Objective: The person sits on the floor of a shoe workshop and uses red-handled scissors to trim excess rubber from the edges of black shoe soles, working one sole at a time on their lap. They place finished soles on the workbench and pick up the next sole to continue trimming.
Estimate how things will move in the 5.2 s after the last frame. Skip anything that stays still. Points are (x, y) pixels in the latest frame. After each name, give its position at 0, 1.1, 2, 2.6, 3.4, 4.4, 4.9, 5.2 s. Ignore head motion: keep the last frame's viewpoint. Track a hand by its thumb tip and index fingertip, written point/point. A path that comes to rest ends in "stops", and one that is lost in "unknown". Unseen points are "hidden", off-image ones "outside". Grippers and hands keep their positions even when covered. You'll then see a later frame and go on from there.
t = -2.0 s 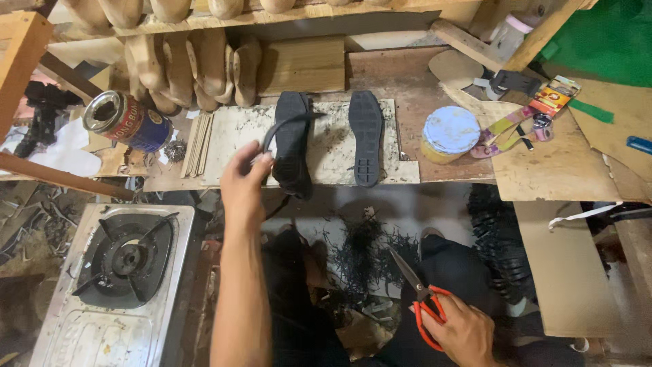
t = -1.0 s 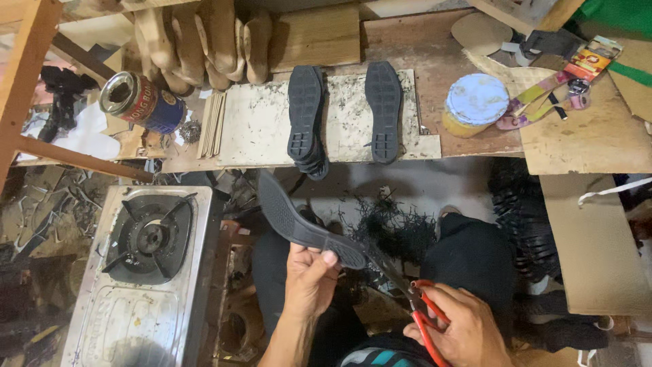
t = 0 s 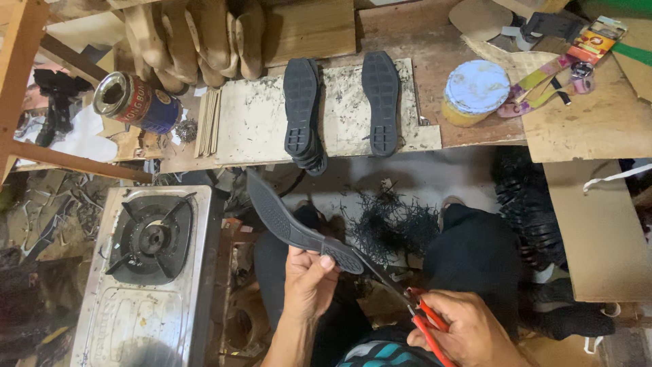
red-handled scissors: (412, 303) (418, 298) (399, 290) (400, 291) (400, 286) (416, 292) (406, 285) (410, 287)
black rubber shoe sole: (300, 232) (346, 252) (353, 262) (357, 270) (360, 272) (346, 266) (350, 277) (350, 278)
left hand: (329, 257)/(318, 235) (320, 239)/(317, 221) (341, 258)/(337, 233) (346, 264)/(342, 240) (349, 267)/(348, 242) (337, 260)/(339, 238) (345, 274)/(350, 252) (343, 274)/(350, 254)
right hand: (413, 338)/(419, 310) (406, 313)/(420, 300) (389, 316)/(407, 287) (393, 321)/(404, 290) (394, 316)/(398, 282) (411, 323)/(418, 305) (401, 322)/(404, 282) (407, 327)/(410, 282)

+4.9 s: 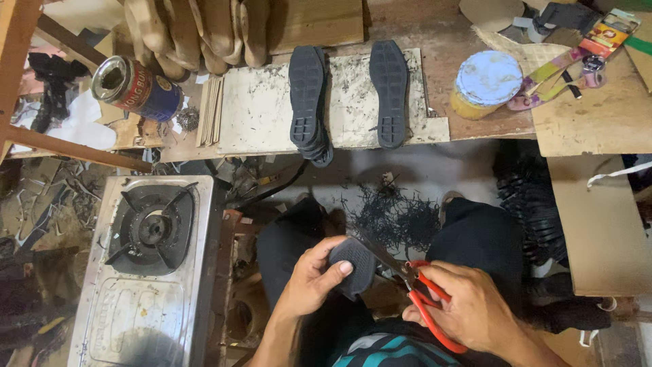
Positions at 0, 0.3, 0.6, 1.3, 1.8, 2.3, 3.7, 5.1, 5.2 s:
red-handled scissors: (411, 278) (415, 280) (416, 284) (424, 290) (439, 290) (451, 230) (417, 286) (410, 269) (400, 264)
black rubber shoe sole: (354, 269) (354, 270) (353, 270) (355, 271) (358, 275) (414, 250) (319, 230) (362, 246) (365, 252)
left hand: (349, 266)/(354, 245) (347, 267)/(354, 246) (348, 267)/(354, 247) (349, 271)/(357, 250) (352, 275)/(362, 257) (378, 280)/(387, 265) (328, 249)/(317, 220) (340, 243)/(348, 227) (346, 248)/(354, 232)
right hand: (405, 314)/(409, 274) (412, 320)/(415, 275) (411, 322)/(414, 282) (421, 330)/(426, 288) (438, 320)/(439, 298) (425, 259)/(436, 262) (411, 319)/(422, 288) (400, 296)/(413, 260) (393, 299)/(407, 257)

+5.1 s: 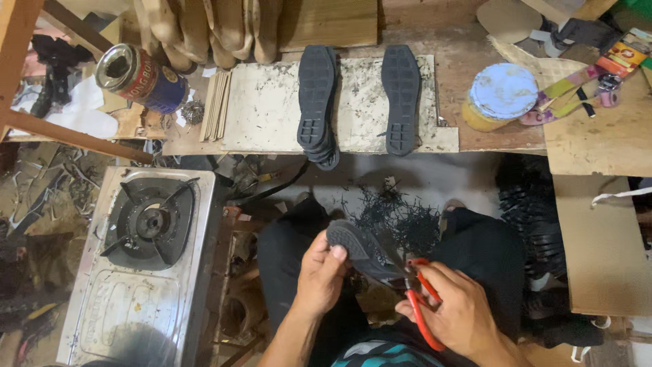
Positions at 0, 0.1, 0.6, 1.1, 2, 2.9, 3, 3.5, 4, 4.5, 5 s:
red-handled scissors: (411, 279) (401, 274) (414, 292) (429, 300) (418, 273) (413, 278) (415, 277) (430, 274) (441, 277) (448, 282) (434, 283)
black rubber shoe sole: (363, 253) (366, 259) (363, 268) (359, 270) (330, 269) (342, 310) (341, 310) (345, 308) (352, 312) (350, 317) (356, 171)
left hand: (341, 248)/(350, 232) (347, 254)/(356, 238) (349, 269)/(356, 251) (348, 272)/(361, 249) (310, 219)/(350, 207) (334, 245)/(375, 255) (335, 246)/(372, 242) (342, 244)/(375, 239) (358, 247)/(383, 290) (365, 262)/(387, 287) (357, 195)/(329, 160)
right hand: (398, 306)/(413, 270) (391, 309)/(408, 267) (409, 328)/(418, 293) (430, 339)/(435, 305) (415, 305)/(425, 275) (410, 308)/(427, 280) (412, 311)/(428, 285) (431, 304)/(444, 275) (449, 309)/(459, 268) (455, 312)/(466, 275) (434, 301)/(448, 280)

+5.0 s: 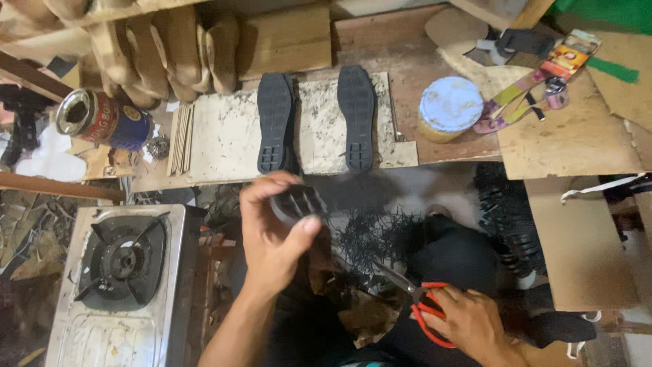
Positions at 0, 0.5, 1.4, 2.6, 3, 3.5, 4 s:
red-handled scissors: (417, 295) (424, 280) (422, 272) (396, 308) (397, 308) (405, 310) (403, 327)
black rubber shoe sole: (300, 204) (359, 116) (355, 121) stops
black rubber shoe sole: (274, 120) (274, 120) (275, 121) (279, 246) (291, 248) (302, 259) (330, 280)
left hand: (315, 222)/(284, 189) (380, 162)/(356, 157) (283, 143)/(269, 132) (307, 267)/(291, 231) (315, 272)/(305, 239) (308, 272)/(308, 246) (339, 288)/(333, 254)
right hand: (418, 313)/(430, 290) (419, 301)/(430, 274) (413, 292)/(423, 259) (397, 337)/(393, 308) (399, 337)/(399, 311) (400, 338)/(397, 314) (390, 339)/(388, 323)

